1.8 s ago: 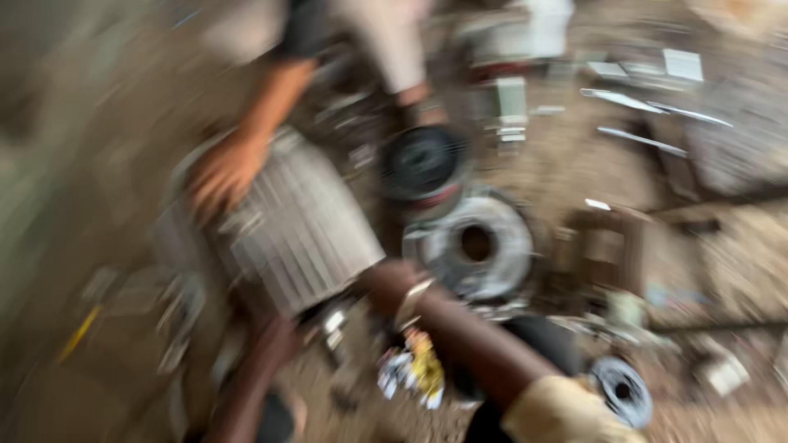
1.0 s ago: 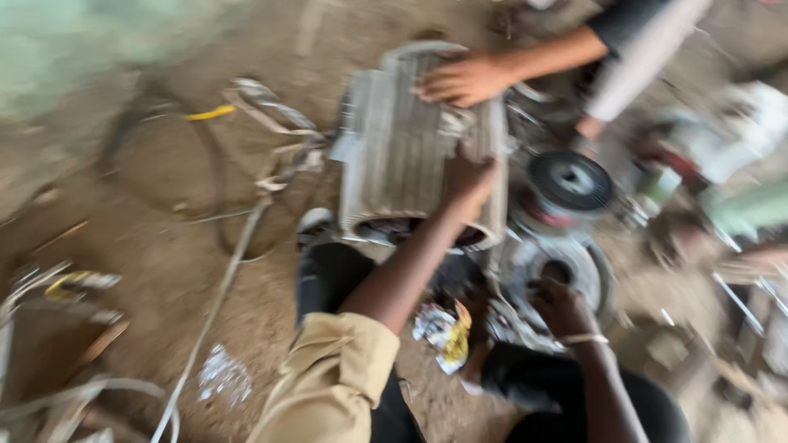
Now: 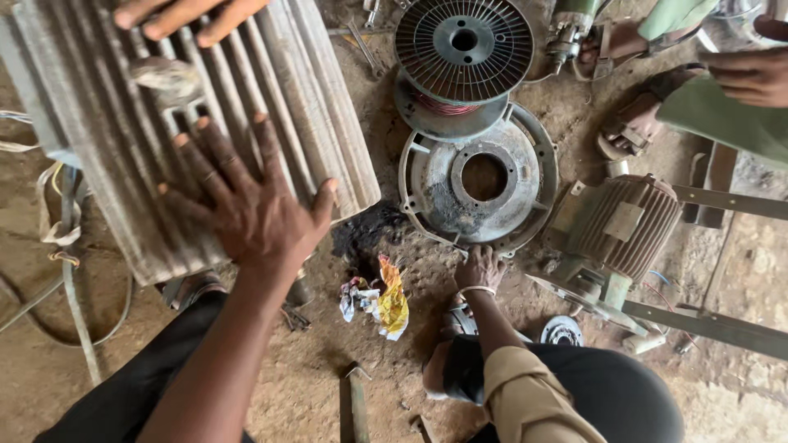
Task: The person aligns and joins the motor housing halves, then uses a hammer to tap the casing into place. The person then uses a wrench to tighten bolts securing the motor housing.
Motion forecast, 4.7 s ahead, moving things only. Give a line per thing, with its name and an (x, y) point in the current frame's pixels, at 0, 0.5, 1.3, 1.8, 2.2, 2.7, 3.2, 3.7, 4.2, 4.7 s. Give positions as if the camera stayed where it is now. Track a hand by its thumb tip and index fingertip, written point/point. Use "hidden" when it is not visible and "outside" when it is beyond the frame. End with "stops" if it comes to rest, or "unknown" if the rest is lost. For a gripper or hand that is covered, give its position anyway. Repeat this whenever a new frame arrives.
round metal motor end cover: (480, 180) (480, 181) (458, 216) (436, 240) (435, 307) (449, 289) (458, 289) (431, 290) (433, 278) (457, 275)
crumpled colourful wrapper: (376, 299) (376, 299) (376, 299) (376, 299) (376, 299) (376, 299) (359, 328) outside stops
left hand: (332, 183)/(253, 118) (330, 185)/(249, 121) (439, 263)/(439, 263) (469, 253)/(462, 256) (464, 281)/(473, 278) (434, 341)/(423, 317) (392, 326)/(401, 297) (431, 325)/(436, 318) (446, 332)/(445, 321) (434, 342)/(431, 343)
right hand: (457, 257)/(470, 240) (456, 247)/(462, 239) (446, 276)/(454, 268) (495, 299)/(492, 278) (466, 326)/(464, 295) (486, 276)/(499, 257) (501, 265)/(522, 257) (430, 277)/(455, 246) (422, 255)/(474, 215) (480, 242)/(505, 233)

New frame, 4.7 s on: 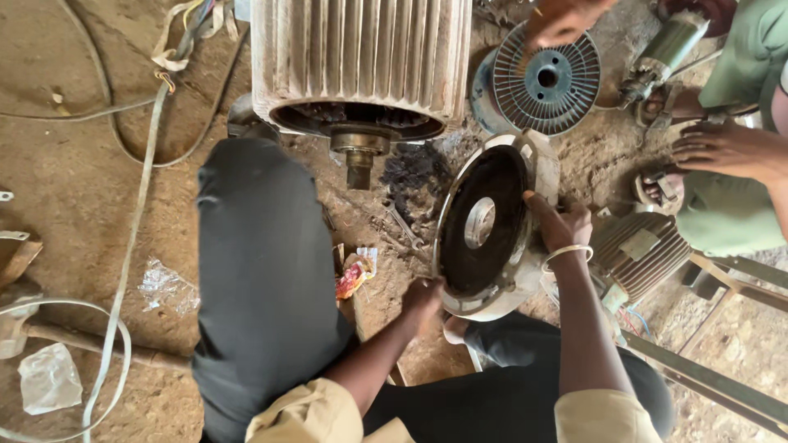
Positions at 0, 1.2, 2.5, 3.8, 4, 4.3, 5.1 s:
round metal motor end cover: (495, 224) (496, 261) (462, 258) (464, 270) (424, 248) (418, 235) (422, 230)
left hand: (448, 280)/(441, 285) (405, 224)/(412, 245) (365, 222)/(368, 246) (392, 226)/(404, 233) (345, 244)/(360, 261) (355, 221)/(362, 234) (368, 206)/(386, 231)
right hand: (531, 197)/(550, 203) (573, 252)/(559, 251) (557, 237)/(568, 231) (551, 246)/(536, 244) (512, 220)/(499, 221) (496, 192)/(504, 193) (442, 250)/(492, 188)

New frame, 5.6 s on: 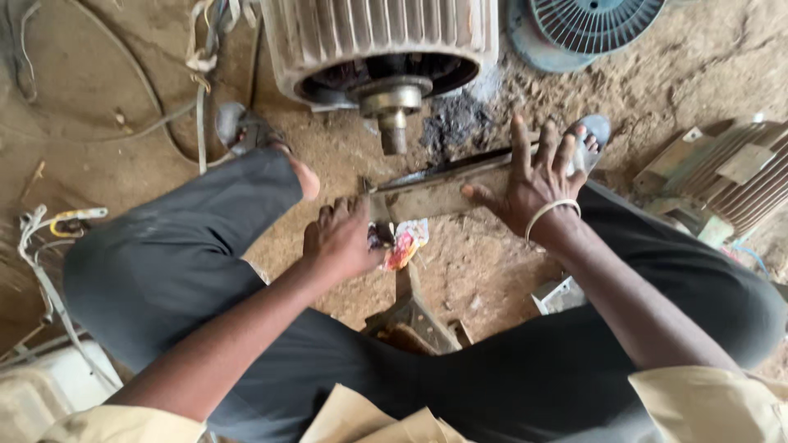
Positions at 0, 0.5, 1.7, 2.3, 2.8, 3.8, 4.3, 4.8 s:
round metal motor end cover: (456, 187) (467, 190) (401, 148) (376, 150) (382, 143) (375, 157) (390, 155) (391, 152)
low metal stool: (411, 317) (411, 317) (411, 317) (411, 317) (411, 317) (413, 335) (409, 300) (416, 335)
left hand: (388, 257)/(361, 202) (398, 226)/(414, 181) (323, 150)/(336, 107) (297, 169)/(287, 127) (330, 177)/(310, 129) (444, 295)/(425, 274) (443, 319)/(430, 300) (427, 288)/(408, 282)
right hand: (466, 191)/(520, 116) (524, 197)/(499, 160) (460, 165)/(455, 111) (473, 160)/(456, 111) (452, 155)/(453, 107) (453, 178)/(435, 126) (435, 196)/(421, 144) (437, 169)/(420, 118)

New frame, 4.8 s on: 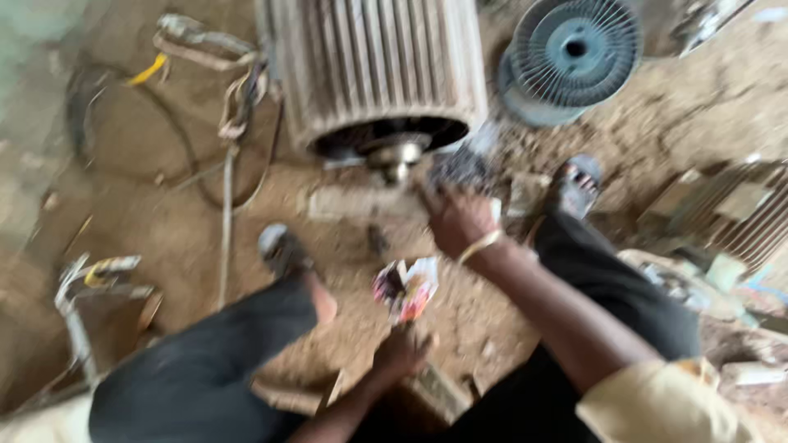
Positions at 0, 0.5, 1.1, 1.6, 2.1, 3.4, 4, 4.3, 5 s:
round metal motor end cover: (394, 207) (388, 202) (390, 203) (392, 214) (402, 226) (402, 253) stops
low metal stool: (425, 388) (411, 369) stops
left hand: (435, 338)/(417, 333) (330, 232)/(311, 200) (349, 229)/(327, 178) (337, 228)/(328, 188) (339, 179)/(338, 179) (412, 201)/(409, 198) (424, 218)/(423, 212) (424, 220)/(423, 215) (437, 256)/(432, 249)
right hand: (437, 220)/(420, 176) (436, 224)/(438, 176) (436, 225)/(429, 173) (440, 235)/(429, 187) (457, 241)/(436, 204) (446, 295)/(432, 261) (448, 283)/(437, 252) (448, 288)/(436, 255) (446, 297)/(433, 263)

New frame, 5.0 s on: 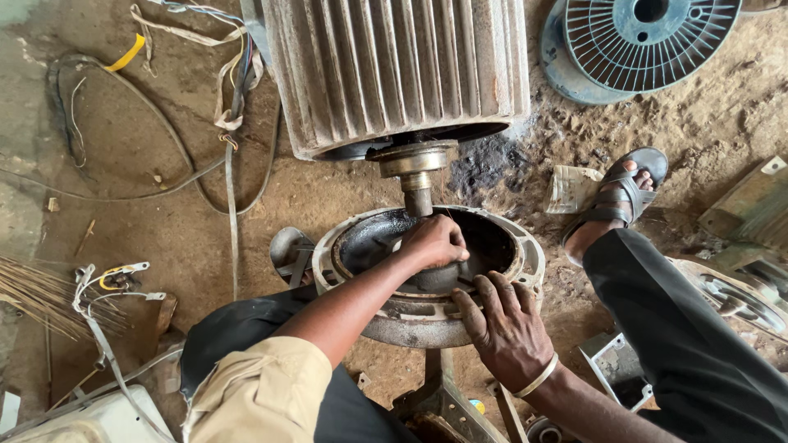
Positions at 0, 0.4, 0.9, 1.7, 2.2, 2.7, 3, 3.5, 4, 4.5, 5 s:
round metal motor end cover: (427, 277) (431, 273) (432, 275) (429, 273) (429, 274) (431, 272) (429, 260) (417, 250) (420, 236) stops
left hand: (463, 260)/(458, 251) (380, 214)/(373, 207) (377, 193)/(374, 194) (394, 212)/(389, 210) (393, 218)/(392, 220) (388, 231)/(385, 229) (389, 235)/(377, 224) (373, 217)/(371, 211) (463, 259)/(456, 252) (461, 261)/(458, 272) (442, 286)/(437, 288)
right hand: (477, 325)/(462, 286) (483, 322)/(463, 279) (479, 319)/(462, 281) (481, 315)/(464, 275) (481, 316)/(463, 276) (483, 299)/(466, 267) (484, 263)/(465, 236) (494, 249)/(462, 216) (489, 237)/(458, 202) (471, 242)/(451, 203) (470, 233)/(448, 202)

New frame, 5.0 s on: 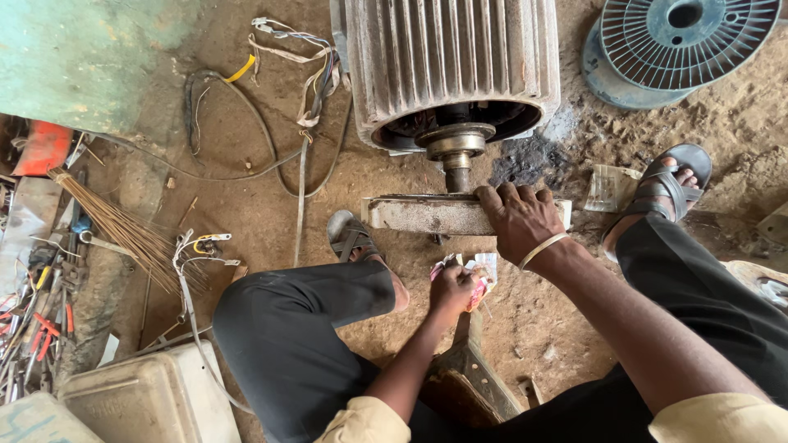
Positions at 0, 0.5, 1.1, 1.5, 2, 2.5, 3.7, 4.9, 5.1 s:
round metal motor end cover: (458, 214) (459, 216) (459, 214) (468, 216) (466, 209) (475, 211) (474, 228) (474, 192) (475, 192)
left hand: (480, 276)/(476, 278) (437, 227)/(435, 230) (425, 259)/(417, 263) (446, 243)/(444, 198) (458, 237)/(439, 191) (380, 179)/(375, 171) (359, 187)/(383, 184) (355, 164)/(380, 159) (349, 159)/(379, 154)
right hand: (506, 213)/(487, 187) (506, 218)/(487, 188) (509, 224)/(486, 186) (522, 228)/(490, 180) (600, 169)/(610, 179) (587, 184)/(562, 186) (586, 186)/(563, 183) (608, 146)/(581, 141) (610, 145)/(578, 133)

